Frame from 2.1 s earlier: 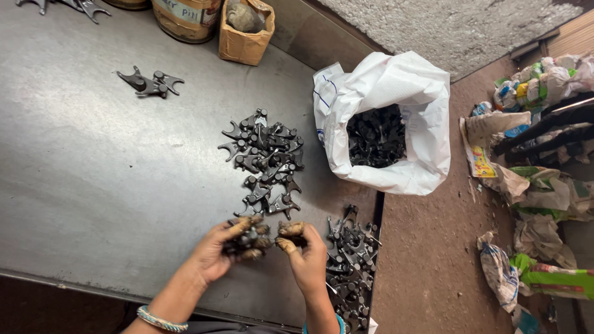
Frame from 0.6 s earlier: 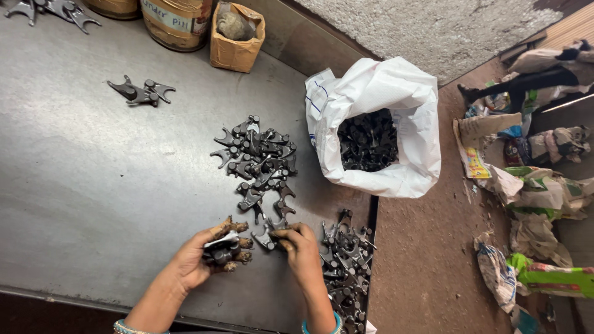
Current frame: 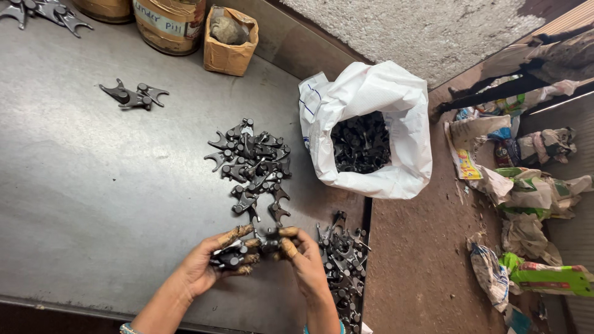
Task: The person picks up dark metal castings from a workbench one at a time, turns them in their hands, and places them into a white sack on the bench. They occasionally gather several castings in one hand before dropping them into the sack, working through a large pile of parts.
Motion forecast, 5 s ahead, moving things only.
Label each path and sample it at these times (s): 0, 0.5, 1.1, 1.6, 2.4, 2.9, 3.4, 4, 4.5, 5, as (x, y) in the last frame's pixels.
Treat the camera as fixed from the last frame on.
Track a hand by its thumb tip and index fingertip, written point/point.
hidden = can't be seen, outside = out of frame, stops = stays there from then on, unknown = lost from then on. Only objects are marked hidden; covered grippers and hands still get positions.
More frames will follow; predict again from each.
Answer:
handful of dark metal castings: (229, 256) (228, 253) (231, 253) (234, 254) (356, 136) hidden hidden hidden hidden hidden
dark forked metal casting: (268, 243) (239, 248) (241, 248) (247, 252) hidden hidden hidden hidden hidden hidden
dark forked metal casting: (278, 212) (281, 209) (296, 228) (296, 235) (332, 257) (366, 270) (355, 264) hidden hidden hidden
shiny forked metal casting: (262, 243) (262, 243) (262, 243) (262, 243) (262, 243) (262, 243) (262, 243) (285, 246) (292, 246) (276, 245)
cluster of dark metal castings: hidden hidden hidden hidden (230, 168) (230, 168) (231, 191) (240, 226) (248, 235) (238, 225)
left hand: (226, 238)/(243, 232) (218, 233)/(237, 232) (219, 236)/(235, 233) (223, 238)/(240, 237) (338, 116)/(346, 113) (236, 186)/(232, 137) (229, 211)/(235, 168) (232, 253)/(231, 199) (251, 250)/(244, 225) (256, 241)/(262, 234)
right hand: (282, 242)/(280, 233) (272, 221)/(280, 207) (302, 232)/(301, 216) (305, 241)/(305, 224) (327, 265)/(333, 250) (357, 263)/(365, 257) (336, 261)/(350, 253) (292, 252)/(297, 245) (307, 255)/(301, 248) (289, 253)/(286, 245)

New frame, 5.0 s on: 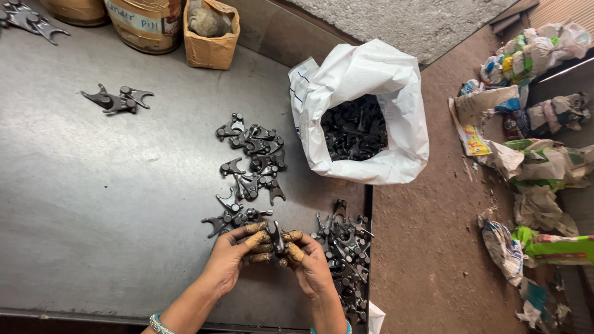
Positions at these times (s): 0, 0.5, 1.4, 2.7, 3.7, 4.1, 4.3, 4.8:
dark forked metal casting: hidden hidden (286, 214) (267, 244) (359, 285) (347, 281) hidden hidden
left hand: (257, 235)/(264, 228) (248, 235)/(243, 227) (240, 246)/(234, 203) (257, 258)/(256, 239) (205, 239)/(217, 210) (194, 238)/(207, 204) (229, 245)/(227, 217) (224, 251)/(215, 203)
right hand: (291, 245)/(288, 237) (270, 220)/(271, 208) (278, 223)/(288, 203) (276, 250)/(276, 235) (352, 279)/(361, 275) (339, 278)/(351, 268) (362, 268)/(367, 262) (271, 214)/(283, 193)

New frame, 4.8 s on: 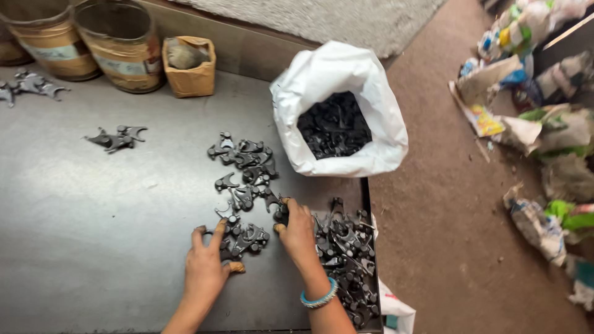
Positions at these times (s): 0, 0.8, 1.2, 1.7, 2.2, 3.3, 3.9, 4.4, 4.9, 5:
dark forked metal casting: (281, 212) (293, 219) hidden hidden hidden hidden hidden hidden hidden hidden
stack of forked metal castings: hidden (258, 239) (236, 254) (241, 256) (245, 256) (239, 255) (234, 254) (241, 250) (247, 263) (248, 263)
gray forked metal casting: hidden hidden hidden hidden hidden hidden (262, 228) (286, 228) (287, 237) (287, 235)
left hand: (235, 266)/(220, 221) (248, 217)/(267, 217) (225, 236)/(239, 232) (231, 237)/(243, 233) (251, 248)/(254, 239) (225, 236)/(240, 232) (218, 238)/(236, 231) (229, 233)/(243, 230) (244, 241)/(264, 236) (244, 240)/(266, 238)
right hand: (275, 225)/(283, 202) (289, 230)/(289, 208) (290, 232)/(291, 217) (281, 245)/(263, 234) (287, 237)/(293, 217) (299, 236)/(297, 228) (269, 233)/(263, 218) (278, 239)/(289, 218) (299, 237)/(296, 217) (298, 231)/(292, 219)

